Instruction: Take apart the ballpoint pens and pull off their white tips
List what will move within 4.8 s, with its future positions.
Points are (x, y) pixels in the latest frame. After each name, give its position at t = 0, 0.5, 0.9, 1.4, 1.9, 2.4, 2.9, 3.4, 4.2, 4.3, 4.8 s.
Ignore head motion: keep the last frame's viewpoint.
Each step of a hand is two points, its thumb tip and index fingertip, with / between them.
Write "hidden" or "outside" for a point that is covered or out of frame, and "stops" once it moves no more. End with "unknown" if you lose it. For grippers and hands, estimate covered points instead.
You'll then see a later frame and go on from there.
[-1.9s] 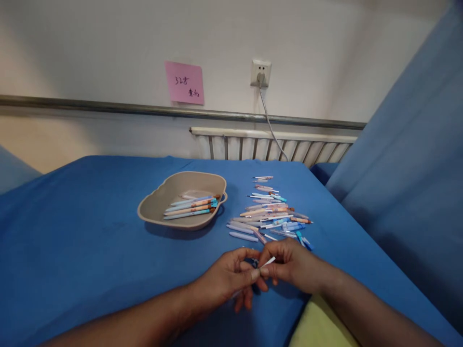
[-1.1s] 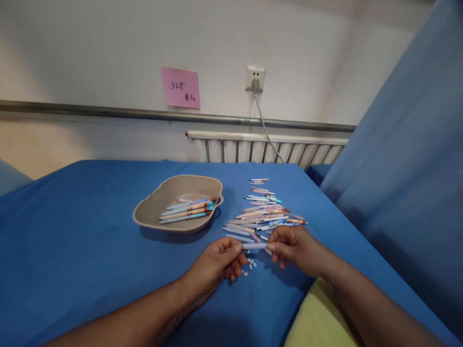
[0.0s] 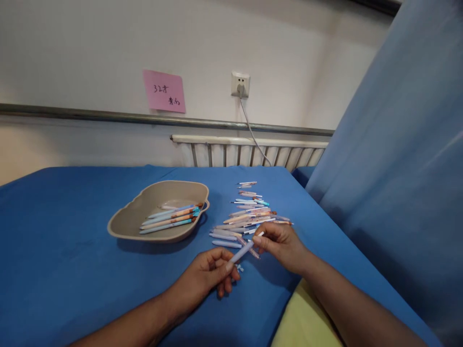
light blue pen barrel: (241, 254) hidden hidden hidden hidden (225, 276) hidden hidden hidden hidden hidden
white pen refill: (258, 236) (248, 258) (239, 276) (238, 269) stops
left hand: (239, 264)/(237, 269) (241, 275)/(240, 287) (242, 278)/(235, 288) (242, 272)/(233, 281) (243, 273)/(234, 280) stops
right hand: (253, 238)/(256, 248) (235, 277)/(247, 281) (231, 289)/(248, 291) (276, 256)/(282, 255) (296, 249)/(295, 246) (295, 246)/(295, 244) (278, 251)/(277, 248) (276, 252)/(277, 249) (276, 254)/(276, 250) (276, 254)/(276, 250) (272, 247)/(273, 244)

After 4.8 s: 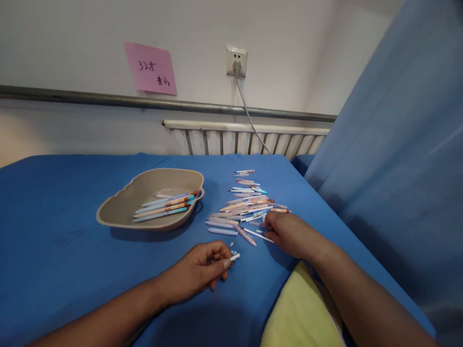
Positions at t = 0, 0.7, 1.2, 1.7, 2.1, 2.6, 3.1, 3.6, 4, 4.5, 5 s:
light blue pen barrel: hidden hidden hidden hidden hidden (219, 262) (199, 239) (203, 236) (205, 238) (203, 242) (203, 242)
white pen refill: (234, 257) (234, 258) (230, 245) (232, 250) (233, 252) (235, 251) hidden hidden hidden hidden hidden
pink patterned pen top: (245, 236) (245, 229) (245, 232) (247, 238) (249, 238) (249, 242) (233, 243) (238, 248) (239, 249) stops
left hand: (238, 263)/(231, 268) (237, 262)/(229, 268) (232, 249)/(226, 254) (234, 256)/(230, 260) (235, 257)/(231, 262) (227, 272)/(231, 249) (220, 242)/(213, 238) (224, 243)/(223, 238) (224, 245)/(223, 240) (225, 248)/(220, 244) (225, 248)/(220, 246)
right hand: (267, 235)/(269, 232) (252, 233)/(249, 233) (250, 229)/(251, 232) (252, 232)/(252, 235) (252, 235)/(252, 238) (242, 246)/(245, 248) (236, 249)/(239, 251) (240, 255)/(235, 253) (239, 255)/(235, 255) (240, 256)/(237, 258) (240, 258)/(234, 259)

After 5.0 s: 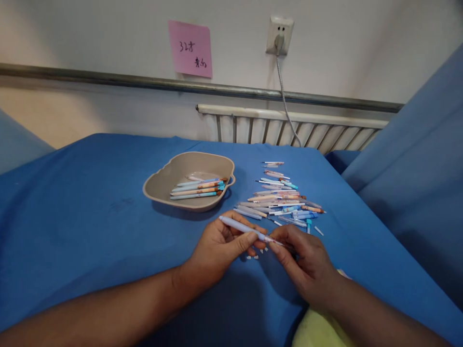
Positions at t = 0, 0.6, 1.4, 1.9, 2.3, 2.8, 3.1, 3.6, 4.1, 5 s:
light blue pen barrel: (238, 226) (238, 227) (234, 220) (207, 207) (224, 216) (220, 218) (218, 216) (224, 224) (237, 231) (242, 238)
white pen refill: hidden hidden hidden (240, 222) (252, 233) (251, 234) (251, 231) (254, 237) hidden hidden
pink patterned pen top: (273, 242) (269, 241) (264, 241) (273, 235) (280, 243) stops
blue patterned pen top: hidden hidden hidden hidden hidden hidden (284, 217) (266, 242) (269, 247) (265, 243)
left hand: (261, 236)/(254, 232) (261, 237)/(252, 233) (261, 233)/(251, 229) (241, 218)/(229, 211) (251, 227)/(239, 221) (247, 225)/(237, 222) (246, 223)/(236, 218) (253, 233)/(245, 227) (255, 242)/(252, 234) (254, 247)/(249, 233)
right hand: (273, 248)/(267, 248) (272, 245)/(269, 252) (262, 241)/(258, 249) (269, 238)/(269, 236) (288, 208)/(279, 204) (288, 213)/(285, 211) (282, 217)/(279, 216) (267, 244)/(265, 244) (264, 250)/(265, 249) (268, 241)/(269, 252)

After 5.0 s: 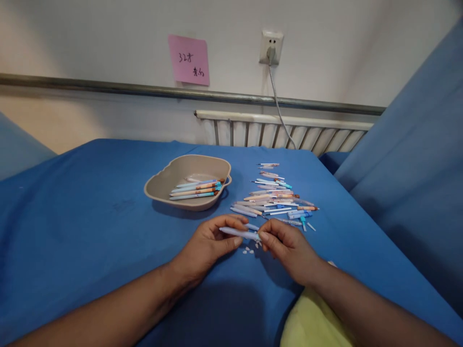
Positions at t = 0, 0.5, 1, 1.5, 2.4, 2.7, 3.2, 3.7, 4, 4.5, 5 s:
light blue pen barrel: (237, 232) (239, 233) (237, 236) (245, 220) (248, 239) (244, 248) (241, 245) (236, 230) (236, 232) (238, 232) (236, 222)
blue patterned pen top: (258, 237) (260, 236) (256, 239) (267, 218) (268, 226) (267, 233) (255, 239) (247, 224) (247, 226) (249, 226) (244, 214)
left hand: (246, 239)/(243, 228) (248, 239)/(245, 228) (246, 239)/(241, 236) (237, 221)/(234, 225) (247, 233)/(249, 249) (256, 256)/(244, 250) (252, 249)/(252, 254) (244, 232)/(242, 239) (245, 235)/(243, 240) (247, 235)/(244, 241) (243, 225)/(240, 229)
right hand: (260, 235)/(262, 245) (262, 236)/(261, 242) (261, 237)/(262, 243) (266, 222)/(265, 217) (265, 227)/(266, 231) (261, 233)/(267, 239) (250, 253)/(260, 252) (316, 214)/(318, 218) (310, 222)/(312, 223) (311, 222)/(312, 225) (312, 215)/(311, 216)

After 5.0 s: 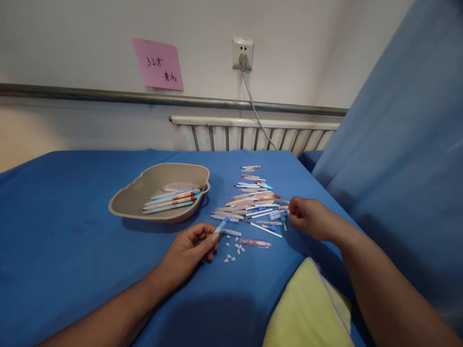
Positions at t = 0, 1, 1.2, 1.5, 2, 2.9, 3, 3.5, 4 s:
light blue pen barrel: (216, 233) (217, 234) (216, 236) (207, 247) (209, 251) (213, 254) stops
blue patterned pen top: (224, 224) (225, 226) (224, 226) (226, 237) (230, 243) (233, 247) stops
blue pen clicker with white stem: (269, 227) (269, 227) (269, 227) (264, 221) (250, 237) (248, 240) stops
left hand: (222, 236)/(220, 240) (223, 237)/(222, 240) (224, 239)/(222, 241) (225, 247)/(225, 245) (227, 250)/(229, 250) (227, 257)/(231, 256) stops
right hand: (292, 216)/(291, 217) (274, 231)/(274, 229) (276, 231)/(275, 229) (271, 228)/(270, 227) (257, 240)/(254, 241) (247, 246)/(243, 243) (247, 246)/(242, 236) (246, 249)/(255, 253) (251, 235)/(253, 238)

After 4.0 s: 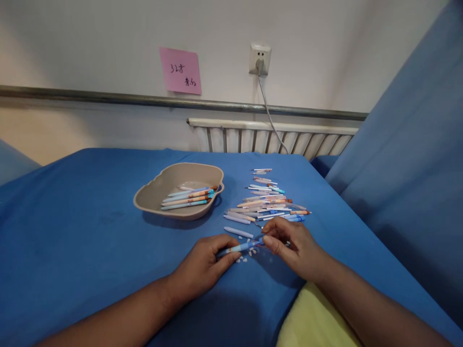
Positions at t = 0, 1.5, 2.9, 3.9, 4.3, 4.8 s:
light blue pen barrel: (227, 252) (225, 239) hidden (181, 194) stops
blue patterned pen top: (248, 246) (238, 232) hidden (203, 191) stops
blue pen clicker with white stem: (261, 242) (249, 225) hidden hidden hidden hidden
light blue pen barrel: (239, 232) (239, 232) (239, 232) (239, 232) (243, 229) (237, 218)
left hand: (241, 253)/(243, 256) (233, 245)/(238, 237) unknown
right hand: (266, 236)/(267, 239) (289, 202)/(276, 214) (270, 219)/(271, 229) (279, 233)/(278, 233) (282, 235)/(277, 234) (285, 232)/(278, 232)

